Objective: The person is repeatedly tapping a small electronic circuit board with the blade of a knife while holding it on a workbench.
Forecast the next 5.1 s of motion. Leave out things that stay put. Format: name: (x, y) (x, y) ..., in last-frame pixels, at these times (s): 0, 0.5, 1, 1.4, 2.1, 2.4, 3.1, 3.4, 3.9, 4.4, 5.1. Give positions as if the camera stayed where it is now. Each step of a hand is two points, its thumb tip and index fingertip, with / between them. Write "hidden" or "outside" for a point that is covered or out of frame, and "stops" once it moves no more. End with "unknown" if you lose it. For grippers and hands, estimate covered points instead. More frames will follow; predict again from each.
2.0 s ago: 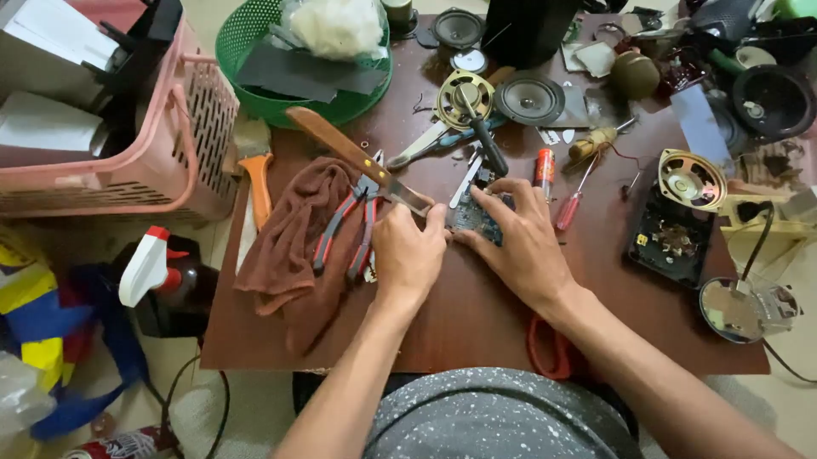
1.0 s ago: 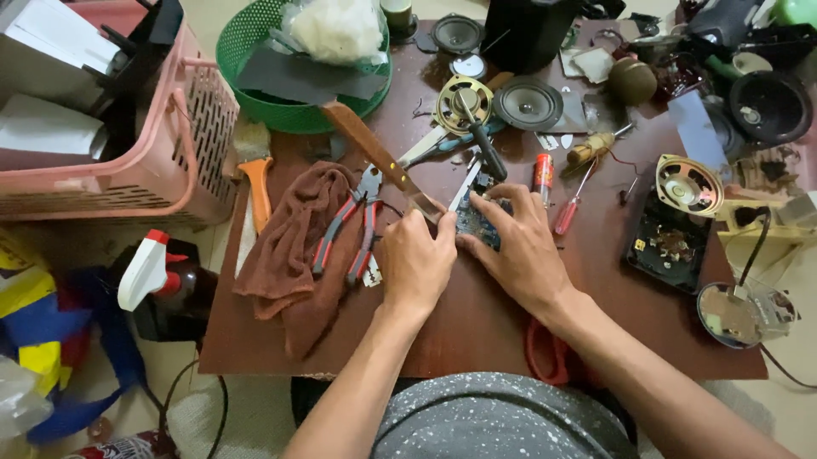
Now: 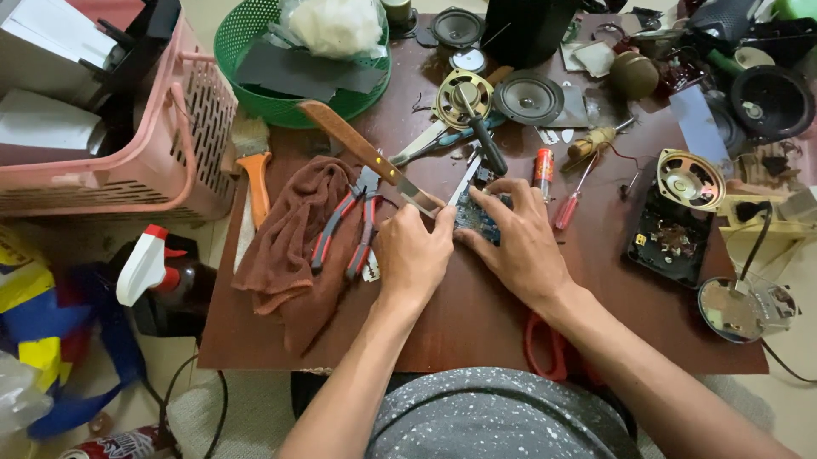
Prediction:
wooden-handled knife: (377, 162) (371, 160) (379, 161) (380, 162) (394, 161) (371, 164) (373, 160) (382, 159) stops

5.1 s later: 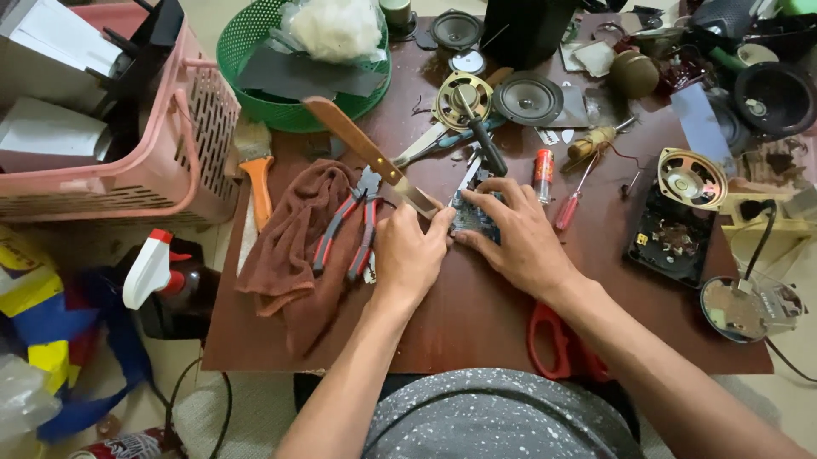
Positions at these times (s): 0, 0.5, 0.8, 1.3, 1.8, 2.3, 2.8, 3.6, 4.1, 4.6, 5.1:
wooden-handled knife: (378, 161) (380, 160) (377, 164) (384, 165) (386, 165) (386, 165) (387, 169) (422, 199) (390, 266) (379, 255) (382, 272)
left hand: (441, 210)/(436, 216) (448, 207)/(441, 215) (447, 209)/(442, 217) (444, 205)/(437, 217) (445, 209)/(439, 218) (441, 211)/(435, 222) (445, 211)/(439, 222) (459, 211)/(453, 214) (433, 223)/(440, 214) (443, 231)/(440, 227) (439, 239)/(453, 231)
right hand: (463, 236)/(461, 191) (463, 236)/(460, 192) (463, 236)/(461, 193) (463, 236)/(461, 192) (461, 236)/(460, 192) (463, 236)/(461, 193) (463, 237)/(461, 193) (466, 240)/(463, 196) (482, 216)/(469, 196) (471, 251)/(465, 203) (458, 245)/(466, 195)

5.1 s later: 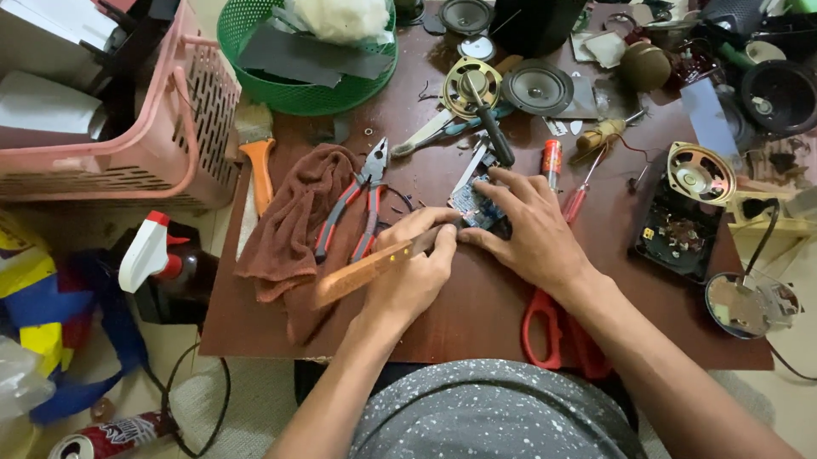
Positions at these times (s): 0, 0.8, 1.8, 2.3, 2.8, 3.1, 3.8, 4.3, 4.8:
wooden-handled knife: (388, 259) (367, 223) (367, 210) (375, 201) (366, 200) (372, 199) stops
left hand: (446, 227)/(461, 219) (459, 222)/(456, 214) (466, 222)/(457, 217) (468, 222)/(457, 221) (465, 219)/(455, 217) (465, 221)/(455, 220) (461, 219)/(455, 219) stops

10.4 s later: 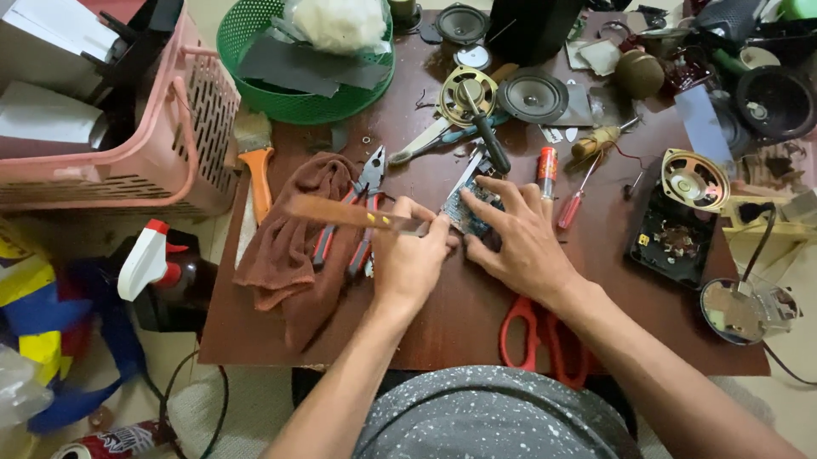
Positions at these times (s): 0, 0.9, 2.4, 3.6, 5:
wooden-handled knife: (371, 218) (370, 204) (380, 212) (381, 223) (351, 223)
right hand: (471, 242)/(459, 191) (470, 243)/(461, 193) (470, 243)/(459, 193) (471, 244)/(462, 195) (467, 242)/(486, 188)

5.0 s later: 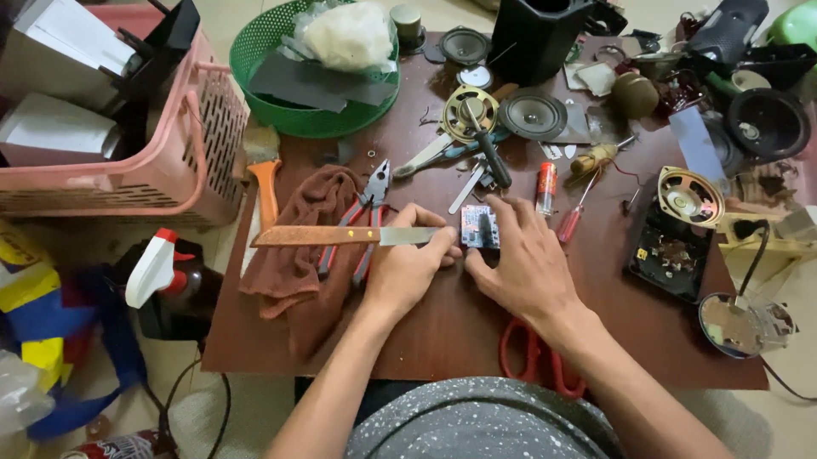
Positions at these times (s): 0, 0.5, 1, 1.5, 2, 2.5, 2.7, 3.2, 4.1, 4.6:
wooden-handled knife: (357, 235) (360, 230) (353, 229) (360, 232) (357, 226) (365, 221) (370, 218) (370, 214) (382, 205) (379, 196)
red-handled scissors: (531, 333) (531, 333) (547, 278) (551, 306) (561, 247) stops
small orange glue tube: (546, 184) (546, 184) (546, 184) (546, 173) (545, 168) stops
right hand: (470, 254)/(488, 202) (477, 259)/(473, 214) stops

